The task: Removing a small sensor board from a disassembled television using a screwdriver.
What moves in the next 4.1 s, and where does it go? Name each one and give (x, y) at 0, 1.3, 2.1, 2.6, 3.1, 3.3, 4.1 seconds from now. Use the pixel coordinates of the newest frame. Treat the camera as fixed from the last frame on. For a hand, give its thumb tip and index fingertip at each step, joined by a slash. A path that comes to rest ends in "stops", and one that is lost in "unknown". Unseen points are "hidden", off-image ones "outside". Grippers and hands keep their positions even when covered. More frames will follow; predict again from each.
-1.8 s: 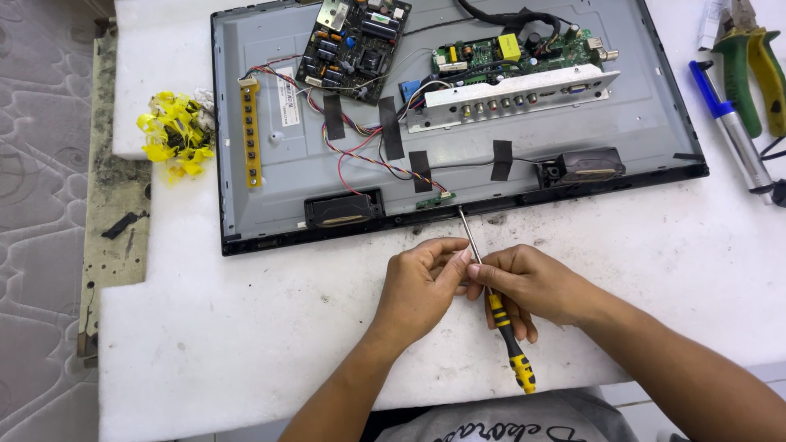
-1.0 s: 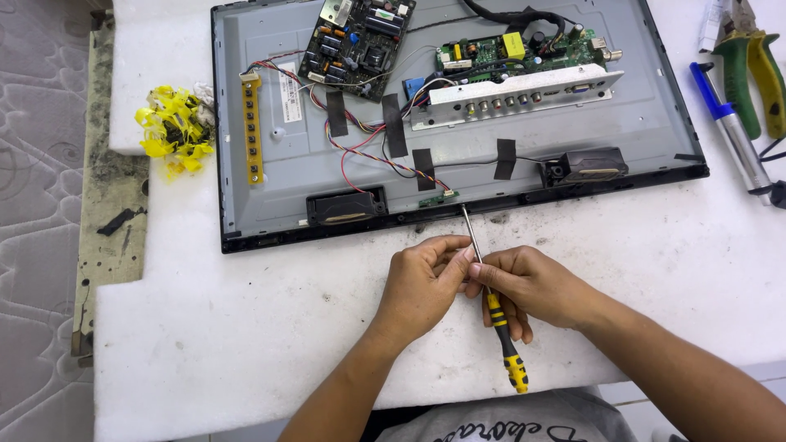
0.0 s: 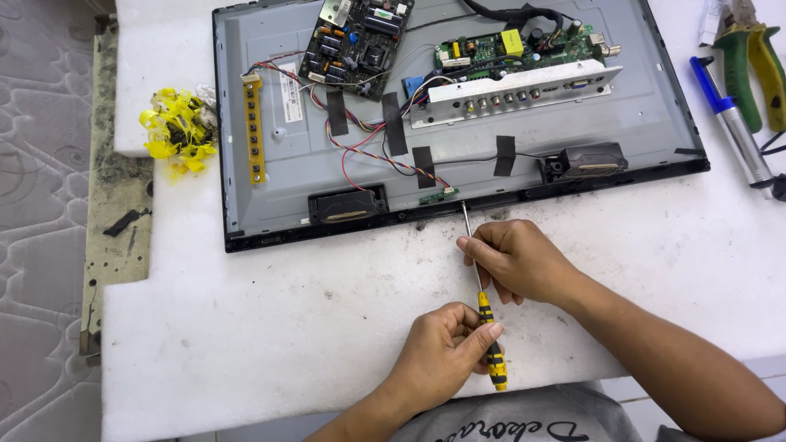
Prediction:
yellow and black screwdriver: (484, 300) (454, 299) (466, 300) (467, 299) (475, 299) (477, 299) (437, 295)
left hand: (499, 328)/(488, 336) (454, 333)/(465, 343) (473, 337)/(488, 353) (491, 337)/(463, 347) (478, 335)/(498, 335) (486, 336)/(498, 343) (443, 331)/(424, 330)
right hand: (460, 241)/(473, 271) (451, 237)/(454, 267) (454, 240)/(454, 264) (454, 236)/(452, 260) (457, 238)/(459, 260) (461, 238)/(456, 258) (451, 246)/(450, 258)

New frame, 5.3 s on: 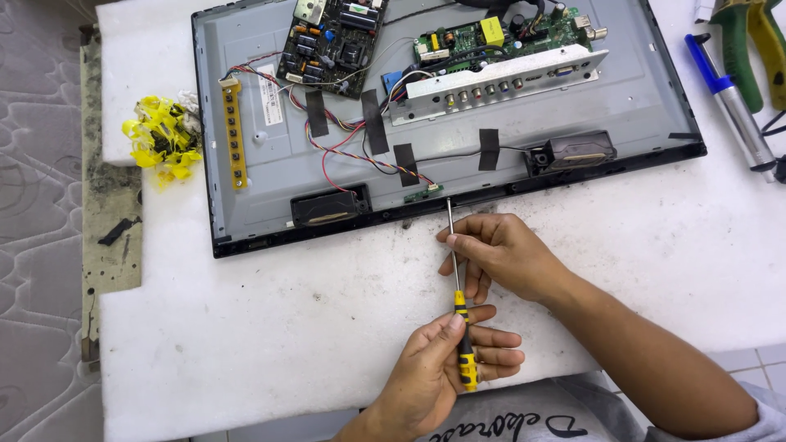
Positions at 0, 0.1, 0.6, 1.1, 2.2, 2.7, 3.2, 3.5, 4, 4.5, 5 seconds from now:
yellow and black screwdriver: (459, 297) (462, 298) (470, 297) (470, 295) (461, 297) (471, 296) (458, 297) (435, 295) (444, 295) (456, 294) (448, 295)
left hand: (460, 314)/(493, 314) (464, 315)/(495, 313) (463, 313)/(496, 312) (489, 329)/(474, 317) (471, 332)/(481, 337) (474, 340)/(498, 333) (468, 334)/(466, 336) (440, 333)/(430, 333) (463, 339)/(440, 331) (464, 337)/(475, 333) (457, 325)/(460, 321)
right hand: (450, 239)/(437, 243) (450, 239)/(440, 245) (446, 240)/(454, 254) (444, 233)/(454, 257) (445, 233)/(444, 255) (446, 232)/(449, 256) (444, 236)/(444, 252) (443, 240)/(445, 257) (437, 242)/(453, 262) stops

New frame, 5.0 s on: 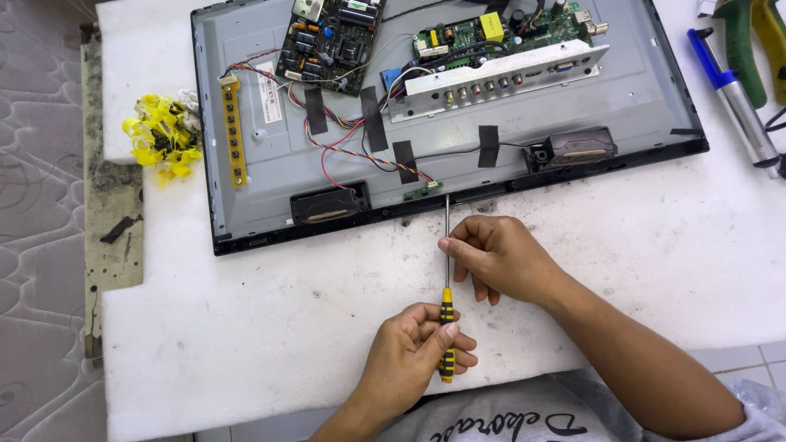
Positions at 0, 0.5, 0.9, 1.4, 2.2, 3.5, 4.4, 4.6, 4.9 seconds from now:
yellow and black screwdriver: (447, 293) (462, 294) (471, 294) (470, 295) (462, 294) (466, 291) (476, 286) (477, 289) (481, 297)
left hand: (456, 324)/(459, 320) (483, 331)/(466, 318) (475, 324)/(505, 314) (483, 325)/(504, 310) (474, 326)/(482, 304) (480, 363)/(477, 310) (498, 371)/(481, 323) (501, 377)/(480, 324) (442, 311)/(439, 292)
right hand: (440, 244)/(452, 263) (442, 245)/(452, 252) (457, 241)/(442, 237) (457, 241)/(443, 230) (455, 247)/(450, 231) (477, 317)/(468, 285) (477, 316)/(470, 284) (479, 317)/(468, 286) (484, 326)/(474, 293)

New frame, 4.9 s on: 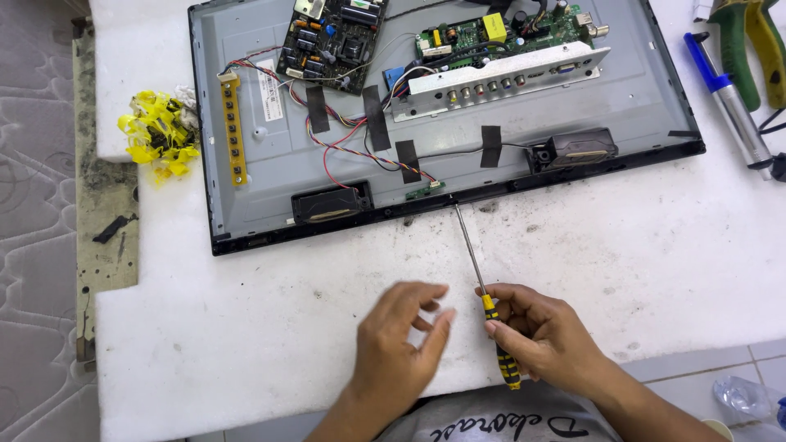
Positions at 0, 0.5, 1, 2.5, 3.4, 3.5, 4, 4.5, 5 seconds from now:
left hand: (450, 313)/(448, 294) (430, 202)/(443, 185) (431, 205)/(444, 188) (443, 198)/(442, 194) (445, 193)/(442, 194) (446, 191)/(442, 195) (452, 226)/(433, 236) (477, 245)/(462, 272) (472, 245)/(445, 277)
right hand: (490, 328)/(479, 295) (485, 320)/(474, 290) (483, 317)/(472, 286) (481, 317)/(469, 283) (481, 319)/(472, 284) (482, 318)/(472, 284) (479, 322)/(482, 287) (483, 323)/(480, 286) (493, 344)/(471, 310)

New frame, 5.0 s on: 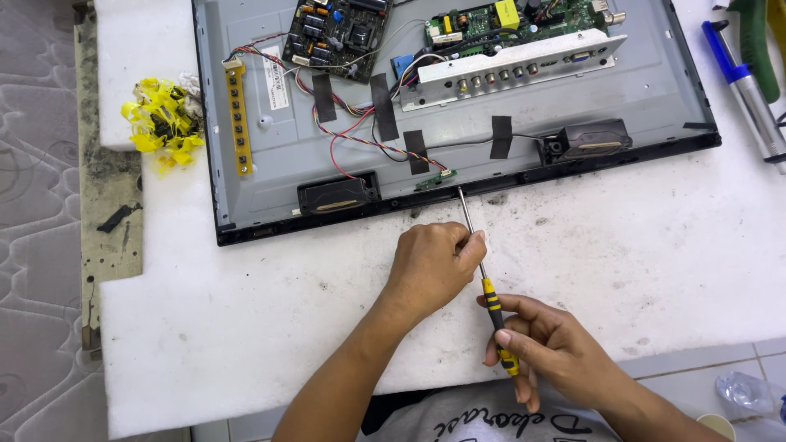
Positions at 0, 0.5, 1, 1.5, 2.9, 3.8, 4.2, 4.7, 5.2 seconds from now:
left hand: (479, 236)/(452, 268) (477, 228)/(462, 258) (482, 223)/(462, 252) (480, 219)/(463, 252) (476, 218)/(468, 239) (474, 215)/(470, 234) stops
right hand: (499, 335)/(477, 301) (507, 345)/(485, 312) (503, 343)/(489, 300) (502, 355)/(494, 312) (503, 350)/(498, 298) (501, 340)/(514, 325) (501, 353)/(508, 313) (509, 336)/(490, 324) (506, 341)/(499, 329)

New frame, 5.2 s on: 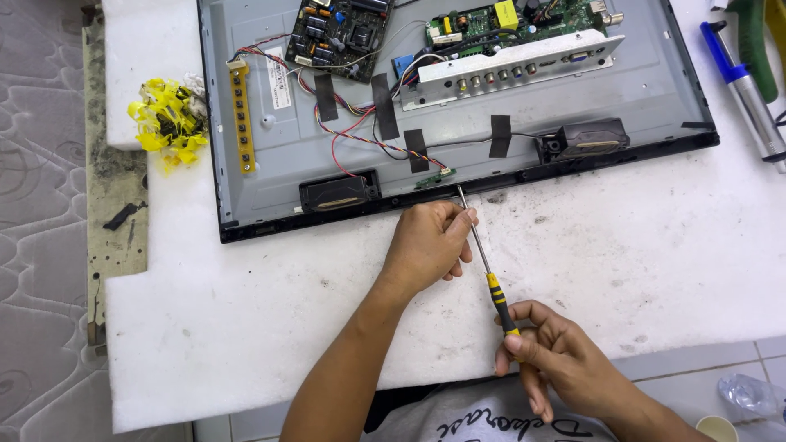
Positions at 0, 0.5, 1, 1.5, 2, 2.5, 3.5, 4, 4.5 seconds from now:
yellow and black screwdriver: (491, 280) (493, 279) (491, 280) (497, 270) (491, 271) (491, 270) (502, 265) (493, 269) (502, 268)
left hand: (473, 212)/(477, 232) (473, 212)/(472, 232) (475, 211)/(473, 230) (474, 215)/(478, 233) (429, 190)/(433, 174) (428, 193)/(440, 177) stops
right hand: (507, 338)/(501, 327) (506, 347)/(511, 319) (493, 356)/(502, 304) (514, 320)/(508, 303) (497, 327)/(503, 310) (498, 321)/(501, 311) (503, 301)/(523, 292) (492, 295)/(504, 307) (490, 305)/(511, 271)

